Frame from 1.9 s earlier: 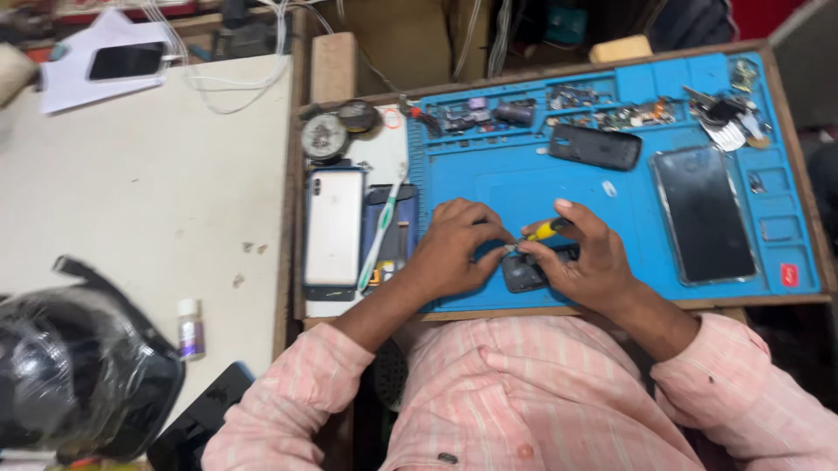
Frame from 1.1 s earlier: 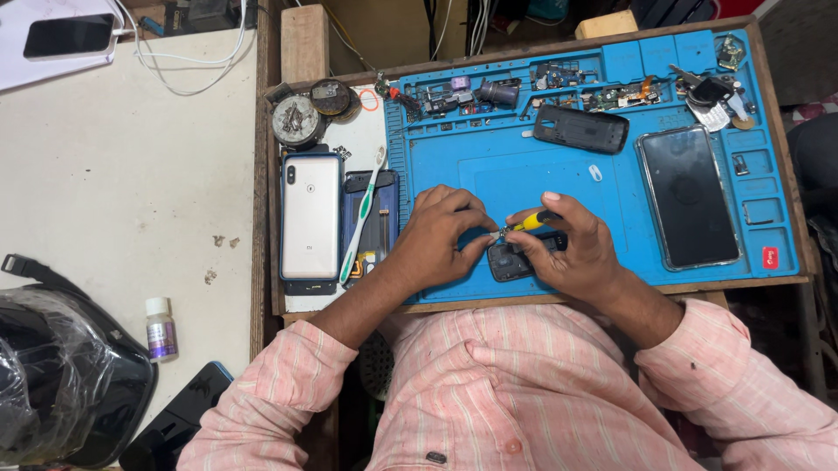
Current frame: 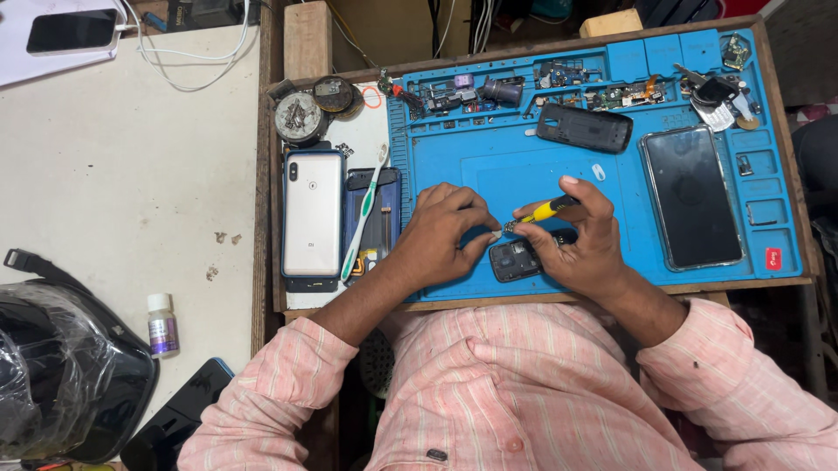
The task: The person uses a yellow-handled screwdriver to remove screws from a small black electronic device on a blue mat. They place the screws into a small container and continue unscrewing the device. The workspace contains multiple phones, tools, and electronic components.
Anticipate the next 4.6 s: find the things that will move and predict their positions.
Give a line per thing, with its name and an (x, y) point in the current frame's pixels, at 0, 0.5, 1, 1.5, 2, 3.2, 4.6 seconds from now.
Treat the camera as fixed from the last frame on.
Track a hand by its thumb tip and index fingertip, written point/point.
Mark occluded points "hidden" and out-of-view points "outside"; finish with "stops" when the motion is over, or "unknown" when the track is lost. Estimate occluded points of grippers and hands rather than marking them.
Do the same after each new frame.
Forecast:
yellow and black screwdriver: (543, 212) (535, 218) (525, 224) (527, 226) (528, 225) (550, 212) (558, 210)
tiny round silver metal piece: (496, 234) (494, 237) (494, 237) (494, 237) (494, 237) (500, 234) (475, 206)
left hand: (491, 241)/(493, 230) (490, 245)/(492, 232) (489, 247)/(490, 233) (491, 247)/(493, 228) (490, 247)/(494, 232) (484, 246)/(492, 231) (466, 206)/(480, 199)
right hand: (520, 226)/(563, 179) (517, 237)/(551, 194) (509, 242)/(535, 208) (511, 244)/(537, 210) (514, 244)/(539, 207) (528, 225)/(571, 189) (536, 223)/(580, 184)

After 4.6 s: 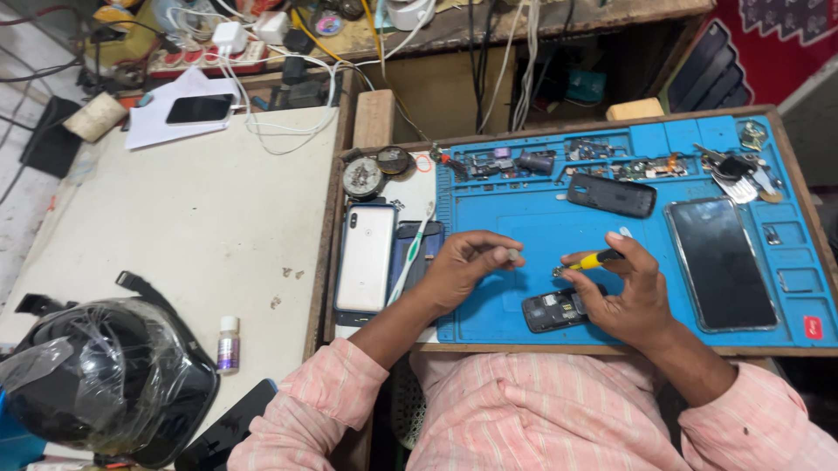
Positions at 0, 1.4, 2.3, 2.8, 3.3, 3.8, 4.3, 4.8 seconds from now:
yellow and black screwdriver: (589, 262) (585, 266) (578, 268) (564, 271) (561, 278) stops
tiny round silver metal piece: (513, 255) (532, 281) (533, 279) hidden hidden hidden hidden hidden
left hand: (505, 254)/(518, 250) (531, 290)/(535, 276) (526, 287)/(530, 274) (526, 290)/(527, 278) (530, 296)/(528, 282) stops
right hand: (569, 274)/(609, 239) (567, 280)/(607, 245) (556, 279)/(593, 246) (548, 286)/(574, 254) (548, 290)/(569, 264) (547, 293)/(566, 264) stops

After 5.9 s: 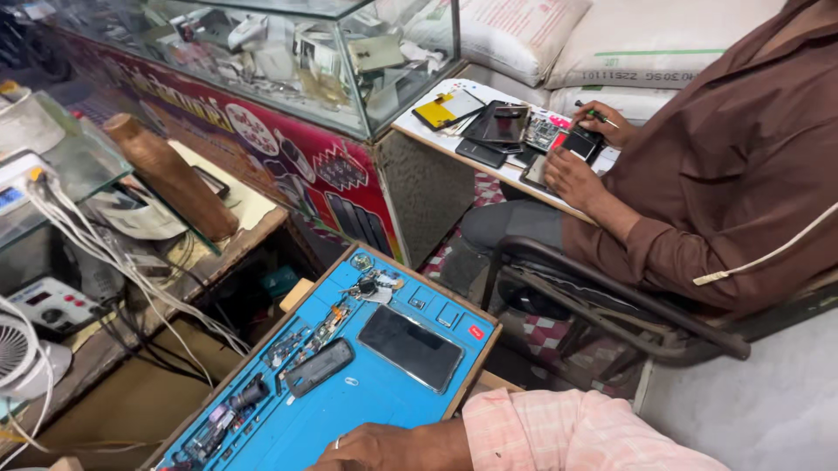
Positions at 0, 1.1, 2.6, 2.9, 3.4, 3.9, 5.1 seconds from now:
left hand: (348, 431)/(341, 420) (420, 398)/(415, 383) (416, 398)/(421, 381) (411, 399)/(418, 378) stops
right hand: outside (438, 391)/(441, 353) (439, 393)/(442, 359) (435, 395)/(437, 357) (436, 404)/(441, 359) (438, 395)/(442, 357) (435, 387)/(441, 348)

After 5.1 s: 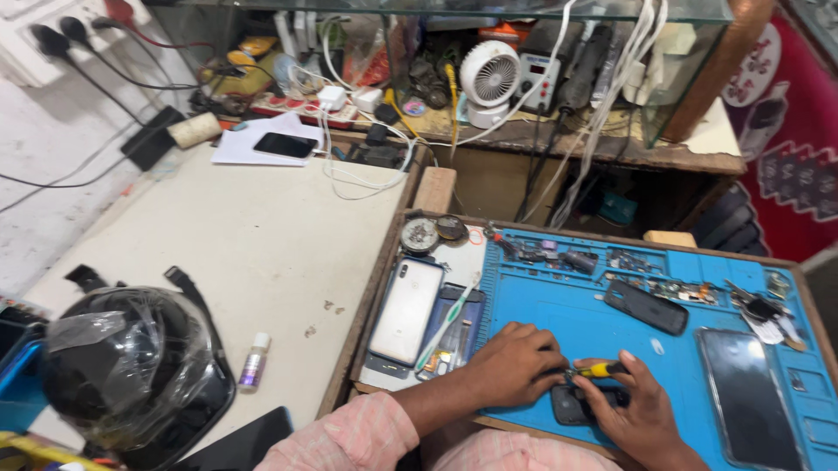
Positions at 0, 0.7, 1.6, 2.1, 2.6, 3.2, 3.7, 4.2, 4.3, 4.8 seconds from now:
yellow and black screwdriver: (598, 370) hidden (643, 415) (633, 401) (632, 407) (620, 413) stops
left hand: (558, 384)/(561, 367) (539, 375)/(540, 368) (569, 397)/(581, 388) (559, 381)/(565, 372) (555, 372)/(561, 363) (549, 383)/(561, 376) stops
right hand: (575, 384)/(613, 352) (749, 341)/(761, 343) (603, 405)/(614, 395) (601, 390)/(606, 376) (597, 390)/(600, 385) (591, 406)/(590, 394) stops

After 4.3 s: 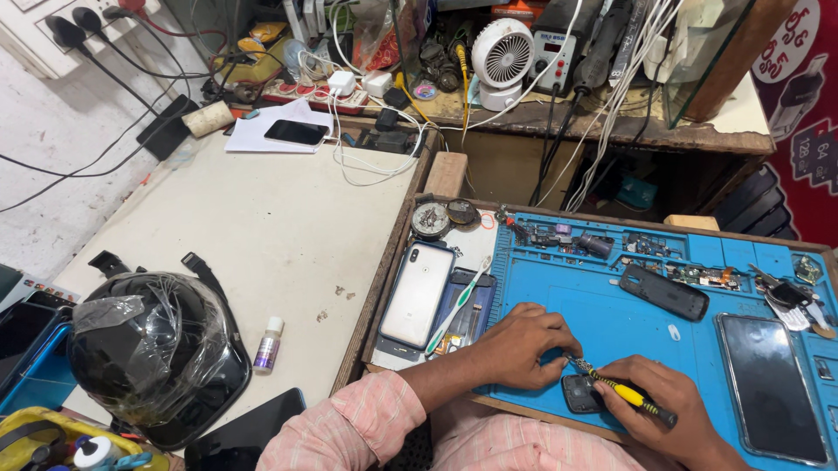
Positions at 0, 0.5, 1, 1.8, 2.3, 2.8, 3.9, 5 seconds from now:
yellow and black screwdriver: (628, 395) (628, 394) (630, 397) (638, 392) (648, 389) (641, 391) (643, 391) (648, 389)
right hand: (601, 392)/(602, 374) (600, 390)/(602, 374) (601, 393)/(603, 378) (609, 385)/(611, 370) (617, 382)/(621, 373) (611, 381)/(614, 370) (617, 387)/(617, 372) (620, 382)/(623, 368)

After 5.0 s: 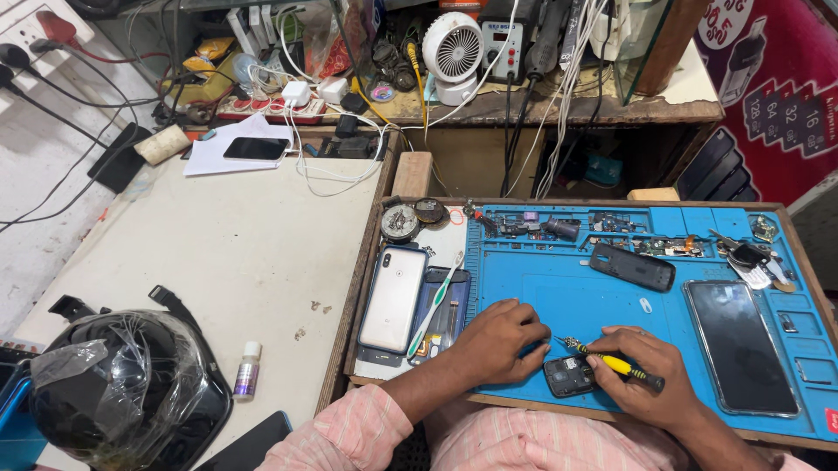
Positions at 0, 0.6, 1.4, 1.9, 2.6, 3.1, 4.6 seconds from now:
yellow and black screwdriver: (617, 365) (615, 364) (613, 368) (614, 369) (621, 375) (630, 378) (603, 363)
left hand: (546, 352)/(545, 340) (545, 350)/(541, 335) (547, 348)/(542, 332) (547, 345)/(545, 331) (548, 342)/(548, 331) (550, 354)/(555, 334) (563, 387)/(567, 343)
right hand: (591, 362)/(593, 348) (590, 363)/(590, 347) (590, 369)/(590, 355) (591, 369)/(591, 354) (595, 372)/(593, 357) (608, 374)/(607, 359) (588, 380)/(618, 344)

